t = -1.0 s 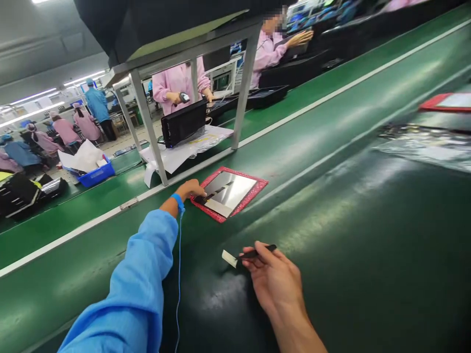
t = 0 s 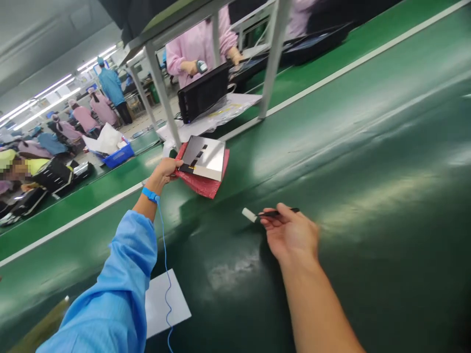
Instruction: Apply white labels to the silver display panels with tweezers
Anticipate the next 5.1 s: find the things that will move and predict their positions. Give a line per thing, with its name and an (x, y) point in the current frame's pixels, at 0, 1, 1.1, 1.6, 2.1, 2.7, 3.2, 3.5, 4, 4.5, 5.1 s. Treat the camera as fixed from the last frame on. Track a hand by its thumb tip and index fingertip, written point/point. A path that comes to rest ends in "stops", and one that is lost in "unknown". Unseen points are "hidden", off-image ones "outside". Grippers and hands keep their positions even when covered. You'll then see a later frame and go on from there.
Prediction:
silver display panel: (203, 157) (164, 301) (168, 297) (174, 291) stops
pink bubble wrap sleeve: (202, 171) (167, 305) (170, 301) (176, 292) stops
black tweezers: (277, 213) (181, 288) (173, 296) (188, 312) stops
small white label: (249, 215) (172, 315) (163, 328) (178, 349) outside stops
left hand: (185, 158)/(184, 162) outside outside outside/(151, 352) outside/(165, 349) outside/(167, 350) outside/(167, 350) outside/(168, 351) outside outside outside
right hand: (275, 207)/(282, 210) (170, 283)/(184, 278) (161, 292)/(178, 285) (177, 307)/(189, 293) (183, 309)/(188, 296) (187, 311)/(187, 299) (190, 312)/(184, 299) (191, 311)/(183, 299) (188, 310)/(185, 301) stops

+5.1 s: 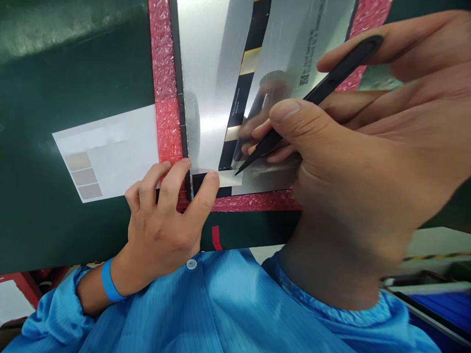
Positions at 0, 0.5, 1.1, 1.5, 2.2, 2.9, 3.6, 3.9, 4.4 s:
black tweezers: (308, 104) (309, 104) (313, 102) (312, 102) (325, 103) (328, 101) (298, 106) (287, 108) (273, 110)
small white label: (229, 178) (227, 178) (226, 177) (227, 177) (218, 175) (202, 167) stops
left hand: (190, 201)/(213, 177) (191, 203)/(210, 176) (190, 202)/(209, 173) (188, 203)/(217, 177) (184, 200)/(212, 175) (184, 198)/(231, 169) (187, 207)/(216, 180) (194, 209)/(204, 176) (182, 213)/(195, 178)
right hand: (271, 108)/(314, 81) (268, 101)/(315, 82) (273, 103)/(324, 79) (263, 101)/(315, 82) (274, 90)/(342, 74) (284, 74)/(346, 63) (273, 100)/(334, 70) (267, 100)/(319, 73) (267, 94)/(306, 69)

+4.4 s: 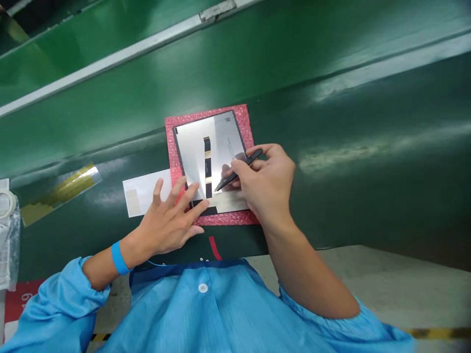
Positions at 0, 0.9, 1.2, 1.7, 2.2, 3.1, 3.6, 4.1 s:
silver display panel: (211, 160) (203, 164) (168, 174) (137, 107) (122, 114) (82, 131) stops
pink bubble wrap sleeve: (212, 164) (196, 180) (159, 182) (137, 115) (123, 119) (82, 132) stops
black tweezers: (238, 170) (247, 184) (221, 180) hidden hidden (140, 173) stops
left hand: (200, 229)/(206, 204) (188, 154)/(188, 159) (137, 163)/(153, 160) (82, 169)/(90, 169) (113, 181)/(119, 180) (138, 206)/(135, 188) stops
right hand: (231, 164)/(247, 155) (207, 153)/(224, 152) (185, 148)/(200, 152) (151, 82)/(158, 88) unknown

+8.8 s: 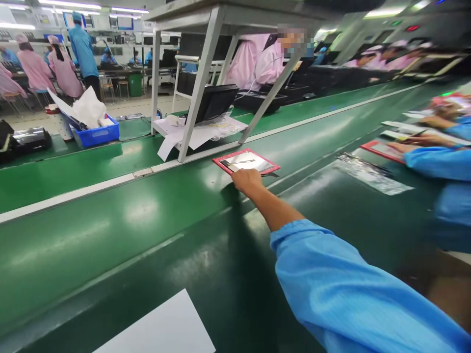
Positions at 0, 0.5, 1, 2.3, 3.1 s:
black tweezers: (271, 175) (275, 187) hidden outside (235, 342)
silver display panel: (247, 162) (236, 175) (200, 266) (206, 303) (206, 303)
pink bubble wrap sleeve: (247, 165) (235, 178) (201, 270) (209, 309) (209, 309)
right hand: (232, 185)/(236, 180) (236, 190)/(238, 190) (240, 317)/(232, 311) outside (220, 330)/(232, 332)

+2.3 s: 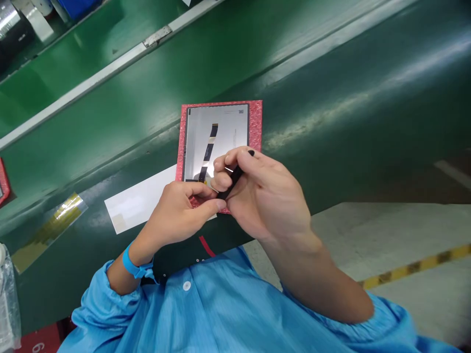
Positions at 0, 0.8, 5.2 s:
black tweezers: (235, 175) (238, 164) hidden
left hand: (224, 203)/(221, 209) (195, 200)/(199, 183) (195, 201)/(206, 189)
right hand: (231, 152)/(229, 167) (227, 160)/(238, 160) unknown

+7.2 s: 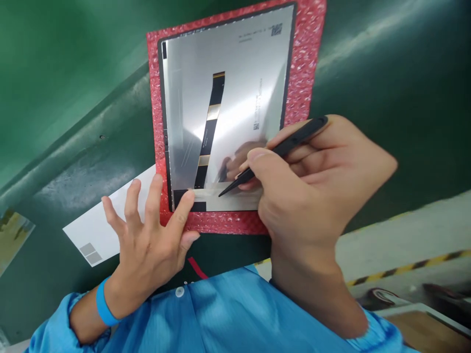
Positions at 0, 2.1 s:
black tweezers: (273, 156) (281, 192)
silver display panel: (222, 113) (211, 179)
pink bubble wrap sleeve: (228, 118) (195, 212)
left hand: (202, 233)/(193, 193) (154, 224)/(161, 192)
right hand: (251, 153)/(263, 150) (250, 125)/(251, 143)

